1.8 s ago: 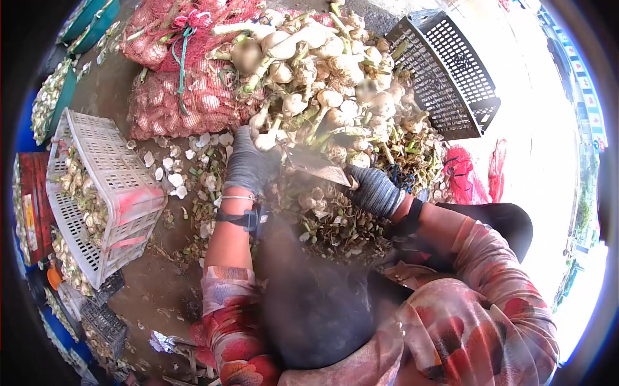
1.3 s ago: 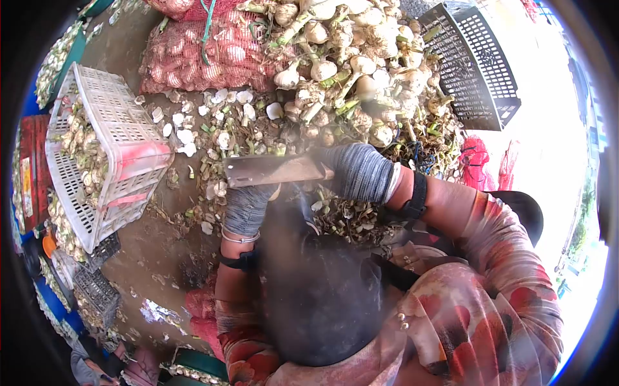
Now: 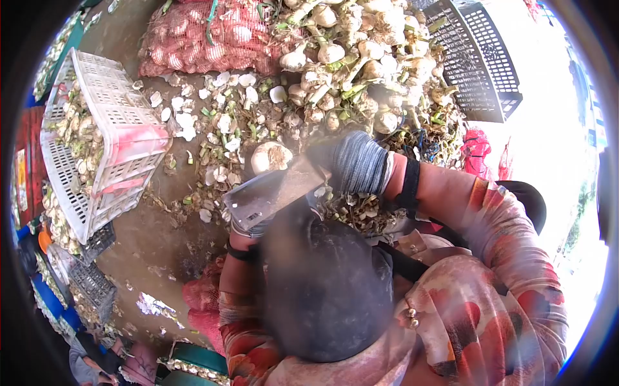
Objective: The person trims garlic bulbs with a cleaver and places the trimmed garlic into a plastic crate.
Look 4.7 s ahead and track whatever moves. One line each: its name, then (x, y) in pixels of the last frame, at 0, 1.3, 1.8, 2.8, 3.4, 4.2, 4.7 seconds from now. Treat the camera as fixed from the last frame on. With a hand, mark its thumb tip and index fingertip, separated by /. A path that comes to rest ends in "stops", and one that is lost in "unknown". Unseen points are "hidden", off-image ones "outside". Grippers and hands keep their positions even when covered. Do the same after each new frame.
steel cleaver: (275, 193) (397, 90) (305, 88) (264, 94) (309, 133) (289, 146) (275, 171)
garlic bulb: hidden outside (275, 141) (273, 163) (278, 191) (264, 130) (279, 142)
left hand: (274, 204)/(270, 181) (306, 25)/(295, 20) (296, 162)/(276, 129) (312, 185)/(255, 128) (272, 169)/(265, 147) (273, 138)/(257, 120) (296, 164)/(272, 133)
right hand: (326, 178)/(317, 160) (392, 103)/(389, 99) (317, 129)/(316, 117) (283, 151)/(294, 164) (344, 147)/(351, 144) (329, 157)/(334, 147) (326, 171)/(321, 161)

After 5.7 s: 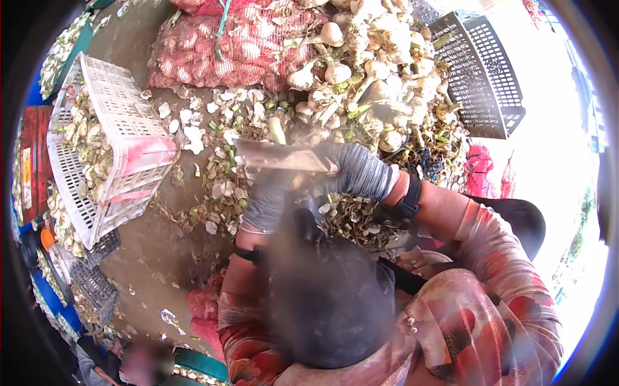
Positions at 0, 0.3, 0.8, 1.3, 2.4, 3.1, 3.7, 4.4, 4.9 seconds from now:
steel cleaver: (284, 157) (330, 140) (285, 166) (369, 123) (292, 85) (273, 200) (328, 139) (369, 119) (366, 124)
garlic bulb: (283, 176) (277, 166) (289, 190) hidden hidden hidden hidden hidden hidden
garlic bulb: (301, 79) (301, 79) (301, 79) (301, 79) (281, 175) (273, 163) (132, 174) hidden hidden
garlic bulb: hidden hidden hidden hidden hidden (305, 110) (305, 110) (316, 114) (323, 116)
left hand: (298, 167)/(300, 154) (271, 171)/(264, 157) (280, 174)/(276, 160) (252, 74)/(251, 64) (291, 176)/(277, 147) (273, 199)/(268, 182) (140, 189)/(152, 150) (316, 75)/(316, 81) (337, 110)/(332, 109)
right hand: (312, 189)/(309, 162) (358, 163)/(366, 162) (335, 174)/(332, 162) (386, 150)/(391, 143) (291, 151)/(307, 152) (337, 190)/(323, 175) (355, 158)/(361, 147) (391, 145)/(394, 132) (388, 146)/(392, 136)

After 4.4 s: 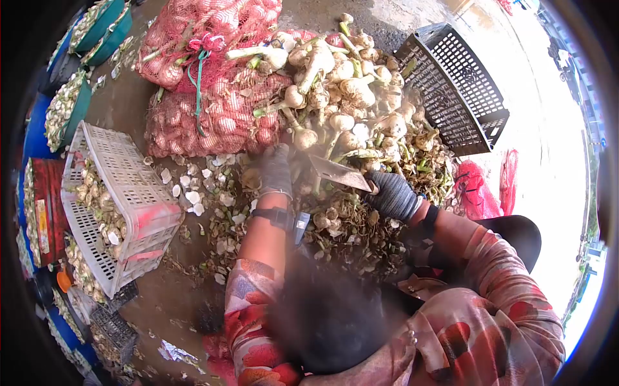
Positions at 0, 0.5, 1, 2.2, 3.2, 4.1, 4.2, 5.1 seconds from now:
steel cleaver: (339, 173) (335, 179) (318, 193) (334, 212) (345, 237) (248, 178) (248, 180) (282, 257)
garlic bulb: (293, 174) (300, 175) (275, 222) hidden hidden (228, 241) (233, 235) (258, 248)
left hand: (287, 138)/(290, 141) (312, 168)/(308, 165) (291, 225)/(288, 219) (106, 359)/(102, 356) unknown
right hand: (362, 194)/(364, 180) (357, 197)/(362, 185) (337, 216)/(342, 201) (351, 242)/(356, 239) (355, 286)/(361, 279) (260, 247)/(258, 241) (268, 233)/(268, 225) (323, 245)/(313, 233)

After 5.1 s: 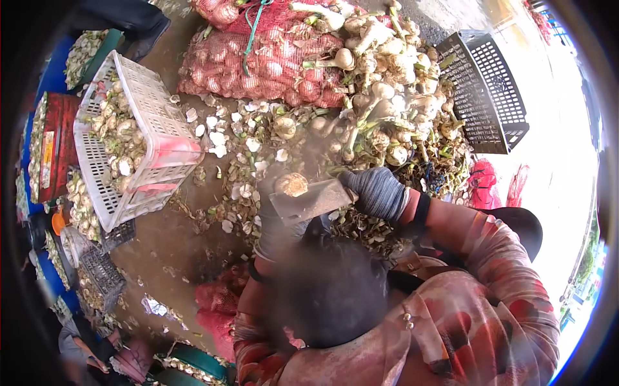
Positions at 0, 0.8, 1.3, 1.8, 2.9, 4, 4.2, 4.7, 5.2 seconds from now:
steel cleaver: (310, 201) (348, 166) (332, 186) (368, 204) (353, 216) (364, 223) (368, 224) (370, 196) (426, 154)
white plastic crate: (133, 140) (128, 133) (149, 166) (147, 160) (149, 160) (147, 166) (149, 167) (152, 164) (163, 166)
left hand: (312, 199)/(286, 172) (149, 141)/(152, 159) (217, 215)/(205, 216) (227, 217)/(207, 214) (231, 216)/(209, 210) (233, 217)/(207, 208) (232, 217)/(206, 208) (235, 215)/(204, 202) (286, 137)/(282, 116)
right hand: (353, 195)/(346, 181) (370, 185)/(374, 173) (359, 202)/(364, 189) (395, 223)/(398, 206) (387, 231)/(391, 213) (385, 235)/(393, 218) (384, 236)/(394, 219) (401, 218)/(402, 202) (418, 169)/(419, 161)

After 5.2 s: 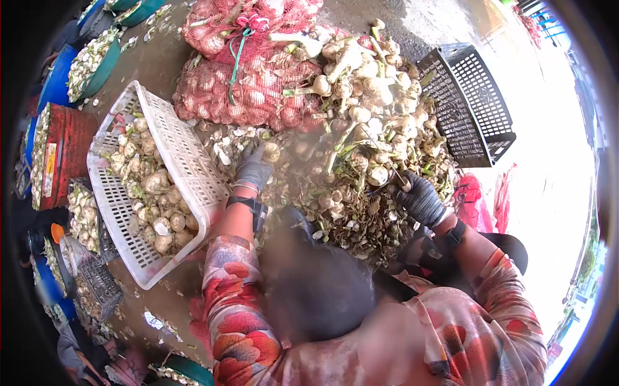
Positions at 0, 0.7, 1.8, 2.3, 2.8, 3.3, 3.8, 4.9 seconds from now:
steel cleaver: (398, 175) (332, 181) (278, 226) (329, 166) (294, 249) (346, 180) (304, 230) (356, 176)
garlic bulb: (270, 152) (289, 217) (282, 193) (286, 224) (292, 217) (260, 231) (295, 216) hidden
left hand: (269, 162)/(265, 142) (297, 201)/(298, 191) (279, 225)/(272, 202) (299, 241)/(287, 200) (300, 240)/(283, 206) (290, 245)/(258, 209) (309, 246)/(294, 211) (301, 171)/(293, 159)
right hand: (389, 190)/(391, 182) (348, 196)/(354, 186) (326, 219)/(315, 205) (350, 185)/(353, 177) (344, 242)/(337, 227) (368, 202)/(371, 191) (350, 224)/(341, 211) (375, 197)/(382, 188)

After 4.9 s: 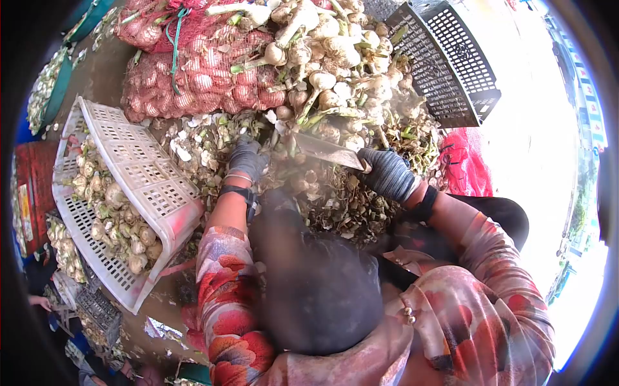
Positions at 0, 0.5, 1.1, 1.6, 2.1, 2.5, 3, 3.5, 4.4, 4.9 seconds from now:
steel cleaver: (327, 152) (271, 184) (299, 109) (265, 199) (290, 192) (340, 122) (336, 128) (283, 180) (283, 117) (325, 126)
garlic bulb: hidden (273, 199) (260, 162) (265, 164) (274, 181) hidden hidden hidden hidden hidden
garlic bulb: hidden (284, 114) (284, 114) (284, 114) (284, 114) (284, 114) (282, 116) (277, 152) (287, 169) (167, 211)
left hand: (266, 154)/(256, 141) (272, 193)/(263, 174) (275, 182)/(267, 157) (267, 197)/(251, 170) (287, 200)/(264, 169) (159, 206)/(125, 207) (290, 120)/(280, 115) (287, 181)/(286, 166) (273, 141)/(293, 139) (162, 196)/(153, 183)
right hand: (353, 173)/(359, 161) (320, 179)/(320, 169) (295, 170)/(304, 168) (327, 190)/(313, 177) (340, 174)/(337, 162) (358, 155)/(368, 140) (358, 154)/(365, 144) (338, 174)/(332, 164) (295, 170)/(299, 152) (345, 156)/(353, 149)

